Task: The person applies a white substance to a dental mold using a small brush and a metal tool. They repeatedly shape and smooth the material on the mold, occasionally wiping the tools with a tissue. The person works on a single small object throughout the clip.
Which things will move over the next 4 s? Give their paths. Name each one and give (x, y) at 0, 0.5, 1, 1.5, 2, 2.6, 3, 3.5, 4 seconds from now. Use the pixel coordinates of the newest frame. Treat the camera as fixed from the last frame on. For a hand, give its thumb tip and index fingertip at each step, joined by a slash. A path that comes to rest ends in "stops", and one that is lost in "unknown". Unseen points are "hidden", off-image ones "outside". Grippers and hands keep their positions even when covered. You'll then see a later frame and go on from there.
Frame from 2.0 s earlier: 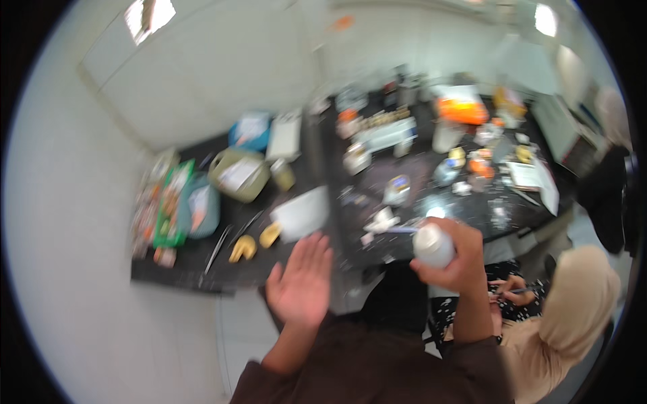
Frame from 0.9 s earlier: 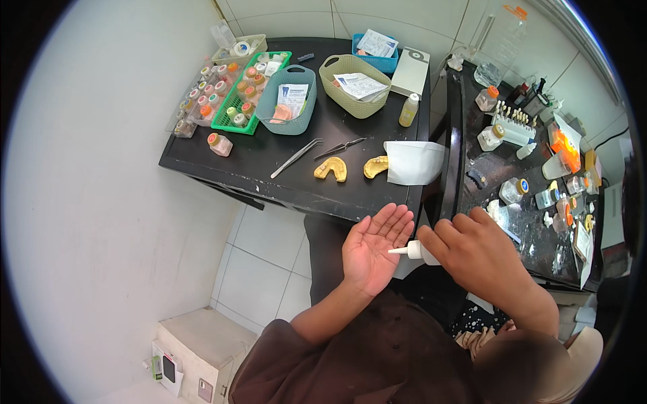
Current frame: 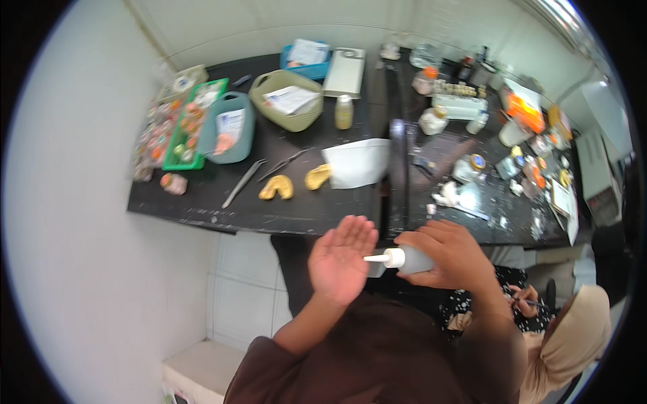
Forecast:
white plastic squeeze bottle: (410, 260) (525, 207) stops
left hand: (330, 233)/(347, 218) (348, 234)/(365, 220) (346, 235)/(369, 215) (348, 252)/(371, 236) (381, 263)/(405, 254) (230, 293)/(237, 255) (209, 319)/(209, 289) (302, 283)/(314, 250) (447, 272)/(456, 254)
right hand: (409, 274)/(404, 240) (526, 201)/(535, 193) (380, 320)/(400, 265) (364, 326)/(364, 290) (379, 331)/(382, 297) (219, 358)/(177, 313) (214, 391)/(171, 330) (361, 317)/(347, 307) (429, 261)/(441, 247)

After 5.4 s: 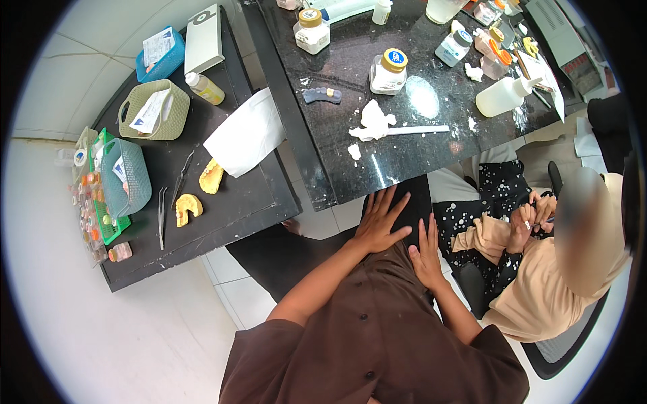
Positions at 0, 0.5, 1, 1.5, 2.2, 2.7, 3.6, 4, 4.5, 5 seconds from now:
left hand: (409, 228)/(407, 193) (409, 187)/(403, 179) (371, 219)/(378, 198) (317, 278)/(312, 258) (275, 256)/(264, 241) (281, 277)/(255, 265) (241, 238)/(222, 246) (286, 257)/(270, 242) (445, 247)/(454, 225) (432, 241)/(436, 221)
right hand: (413, 245)/(421, 219) (405, 175)/(408, 174) (366, 334)/(336, 320) (357, 241)/(354, 223) (363, 203)/(379, 174) (389, 253)/(391, 228) (389, 167)/(402, 155) (380, 180)/(399, 162) (386, 181)/(408, 158) (389, 185)/(411, 165)

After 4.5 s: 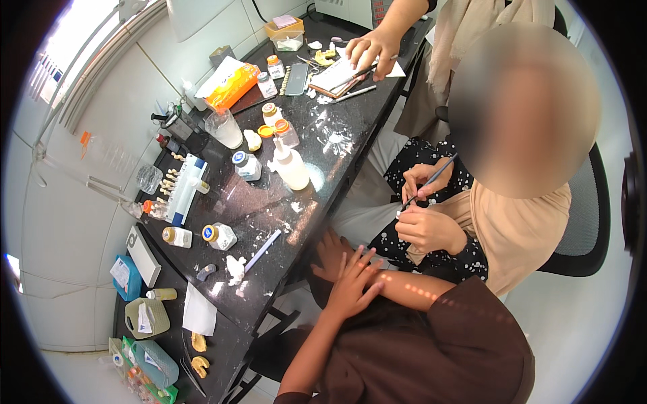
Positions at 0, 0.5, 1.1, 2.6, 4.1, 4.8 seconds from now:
small black-handled brush: (364, 72) (364, 72) (364, 72) (364, 72) (377, 154) (172, 300)
left hand: (382, 284)/(378, 262) (377, 284)/(372, 266) (384, 274)/(380, 258) (360, 318)/(370, 294) (216, 270)/(209, 264) (213, 288)/(204, 282)
right hand: (315, 268)/(320, 239) (320, 269)/(327, 241) (329, 258)/(335, 228) (348, 270)/(348, 259) (408, 117)/(406, 117) (218, 291)/(205, 276)

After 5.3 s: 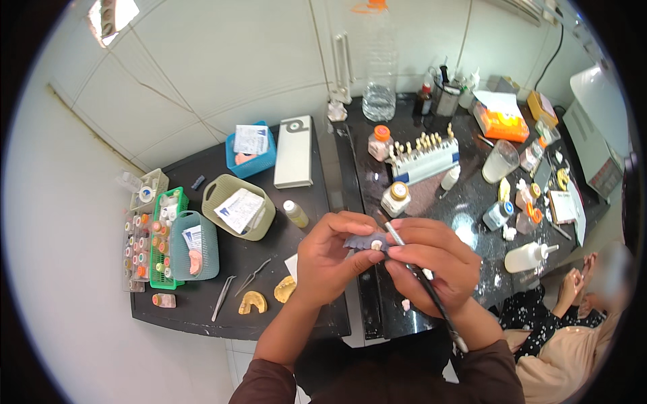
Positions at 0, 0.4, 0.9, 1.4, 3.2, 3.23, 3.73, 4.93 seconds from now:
blue-gray dental mold with white tooth: (367, 242) (360, 252) (368, 261) (373, 259) (372, 263) (373, 263) (372, 261) (340, 267)
small black-handled brush: (425, 284) (465, 295) (469, 295) (467, 294) (475, 297) (475, 297) (474, 295) (520, 274)
left hand: (379, 259)/(364, 231) (385, 253)/(369, 234) (394, 270)/(389, 244) (398, 263)/(393, 236) (396, 270)/(394, 247) (395, 270)/(393, 246) (395, 277)/(390, 244) (367, 276)/(352, 250)
right hand: (392, 261)/(396, 247) (411, 284)/(429, 276) (410, 280)/(445, 278) (408, 275)/(435, 274) (414, 275)/(444, 278) (414, 274)/(444, 278) (413, 276)/(443, 277) (482, 255)/(502, 235)

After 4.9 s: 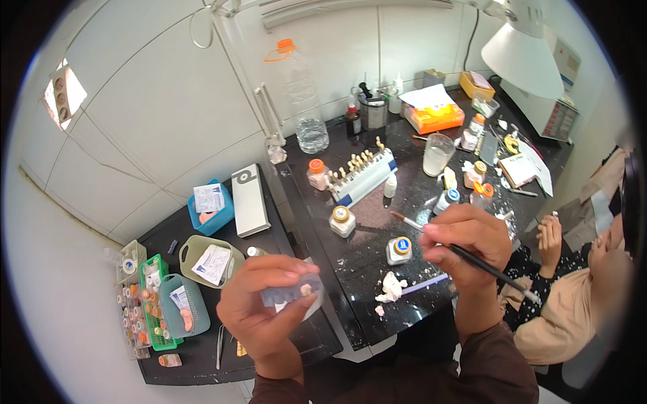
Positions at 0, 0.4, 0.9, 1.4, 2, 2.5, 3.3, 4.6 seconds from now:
blue-gray dental mold with white tooth: (290, 292) (266, 309) (279, 329) (234, 340) (174, 331) (171, 340) (188, 329) (363, 277)
small black-handled brush: (467, 256) (523, 251) (454, 130) (461, 130) (312, 307) (325, 299) (452, 252) (440, 326)
white tissue sheet: (312, 300) (312, 300) (312, 300) (312, 300) (312, 300) (284, 300) (395, 206) (394, 218)
left hand: (316, 294)/(294, 277) (292, 313)/(262, 298) (303, 331)/(275, 317) (265, 339)/(224, 326) (204, 339)/(160, 320) (201, 344)/(157, 329) (212, 334)/(172, 313) (372, 282)/(365, 270)
right hand: (418, 252)/(428, 229) (504, 236)/(504, 217) (449, 139)/(453, 135) (455, 131)/(457, 123) (298, 304)/(296, 295) (301, 304)/(305, 300) (414, 217)/(419, 215) (399, 320)/(411, 318)

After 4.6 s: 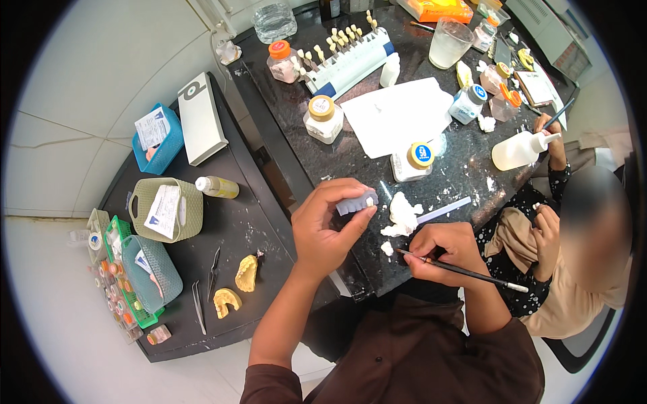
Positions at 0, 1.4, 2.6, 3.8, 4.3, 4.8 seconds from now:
blue-gray dental mold with white tooth: (357, 202) (356, 224) (351, 220) (331, 220) stops
small black-handled brush: (461, 270) (429, 254) (531, 199) (390, 198) (381, 202) (394, 199)
white tissue sheet: (397, 116) (397, 116) (397, 116) (341, 160) (338, 164) (335, 160)
left hand: (370, 208)/(359, 192) (369, 229)/(348, 216) (366, 225)/(347, 214) (356, 229)/(327, 207) stops
right hand: (408, 259)/(424, 257) (379, 235)/(403, 233) (491, 217)/(490, 199) (385, 231)/(398, 224) (374, 236)/(386, 228) (381, 231)/(389, 222)

